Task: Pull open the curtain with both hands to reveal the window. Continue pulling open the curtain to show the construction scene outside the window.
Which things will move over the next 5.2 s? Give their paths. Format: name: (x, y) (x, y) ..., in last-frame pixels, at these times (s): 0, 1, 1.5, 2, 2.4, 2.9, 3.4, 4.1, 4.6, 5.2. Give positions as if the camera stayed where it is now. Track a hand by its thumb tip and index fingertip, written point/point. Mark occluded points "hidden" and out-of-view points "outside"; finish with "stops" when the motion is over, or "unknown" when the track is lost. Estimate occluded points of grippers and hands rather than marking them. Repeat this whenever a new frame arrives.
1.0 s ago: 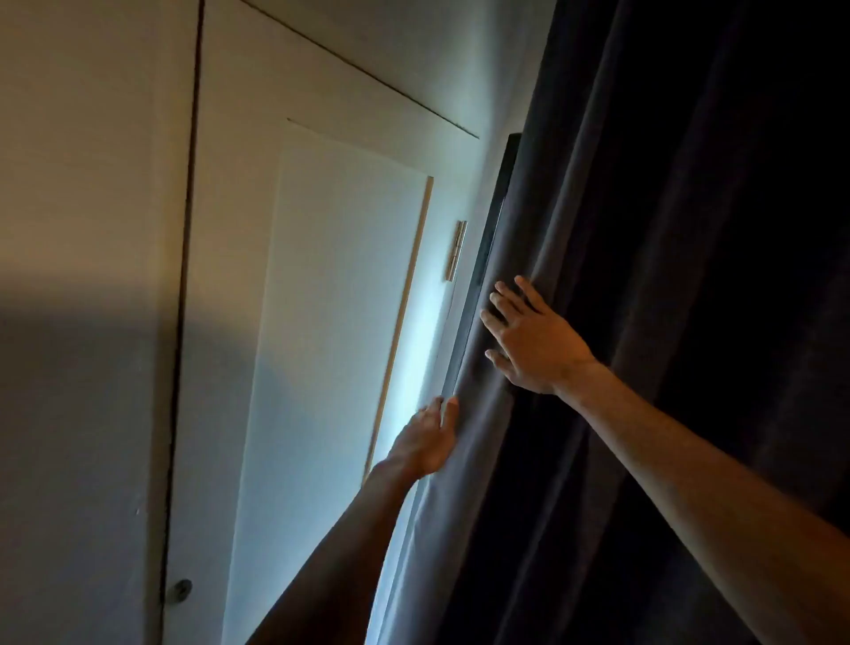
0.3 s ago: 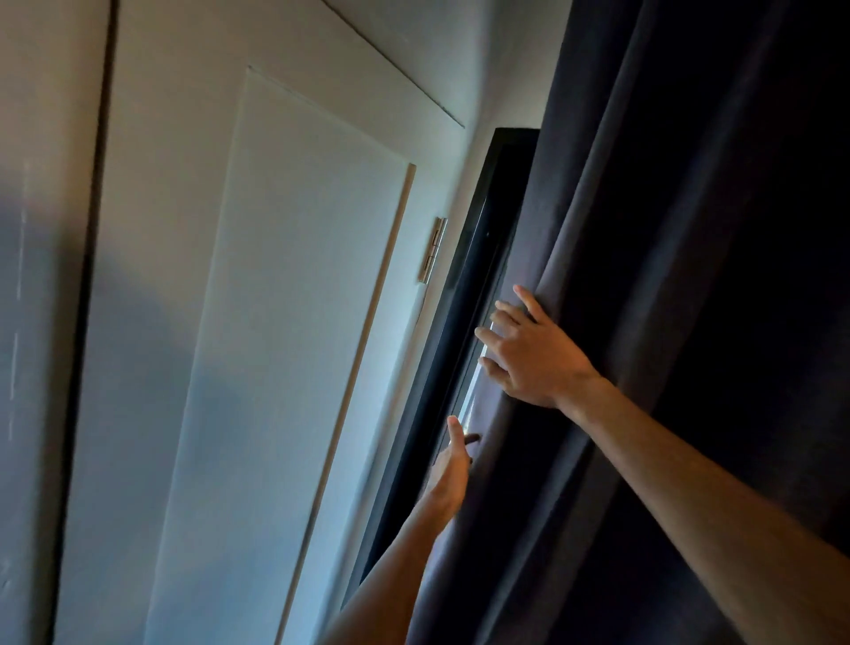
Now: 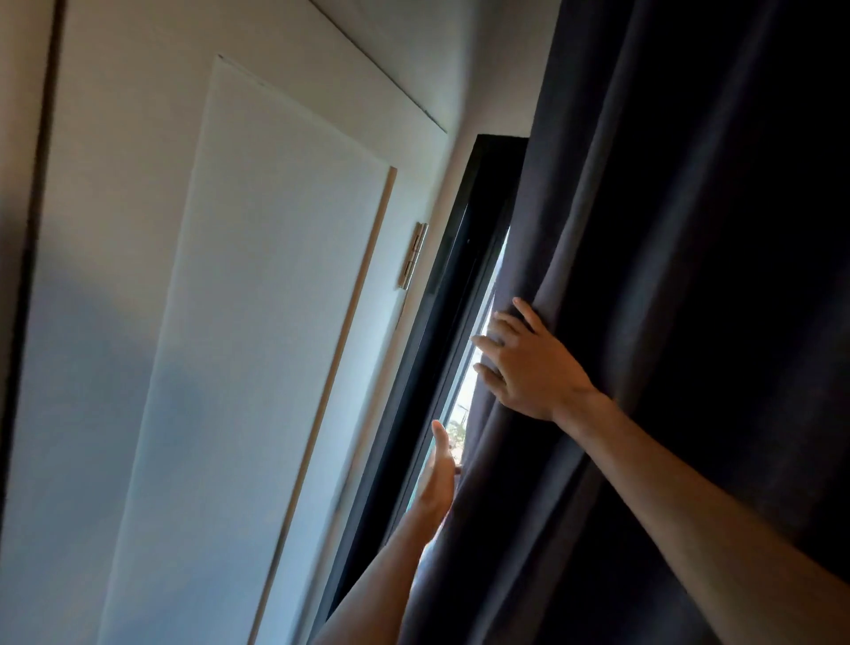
dark gray curtain: (664, 326) (659, 353) (696, 368) (842, 413) outside outside outside hidden hidden hidden
left hand: (435, 421)/(448, 429) (453, 464)/(453, 529) (475, 477)/(465, 542) (541, 533)/(518, 603) (708, 636)/outside outside outside outside unknown
right hand: (479, 366)/(480, 339) (479, 366)/(496, 368) (497, 375)/(517, 377) (584, 423)/(607, 424) (778, 514)/(788, 504) outside outside unknown

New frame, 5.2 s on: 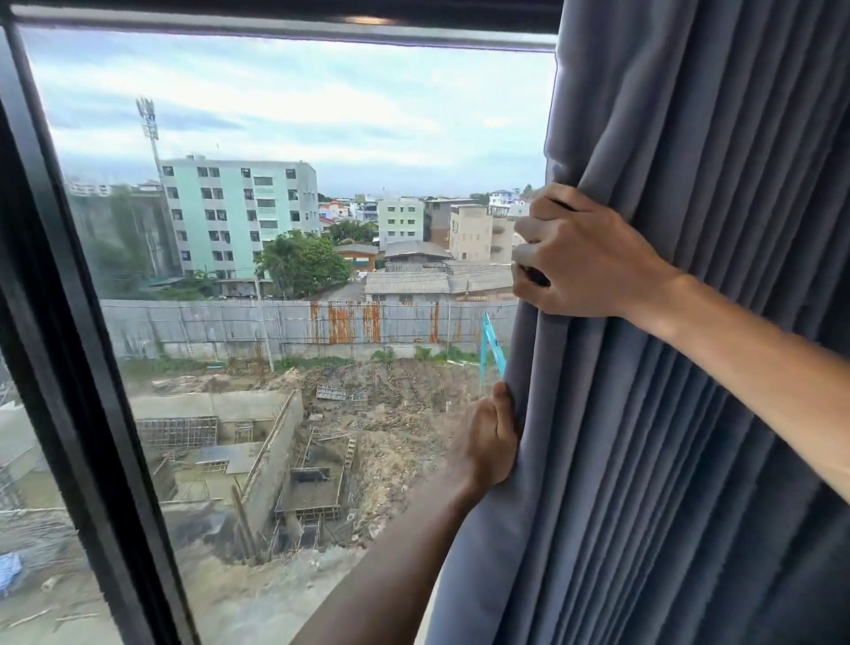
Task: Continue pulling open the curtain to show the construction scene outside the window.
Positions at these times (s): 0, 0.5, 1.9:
dark gray curtain: (671, 366) (833, 374) outside
left hand: (504, 382)/(508, 437) (649, 370)/(620, 429) (765, 366)/(742, 429)
right hand: (517, 256)/(540, 263) (690, 233)/(712, 247) (821, 227)/(838, 252)

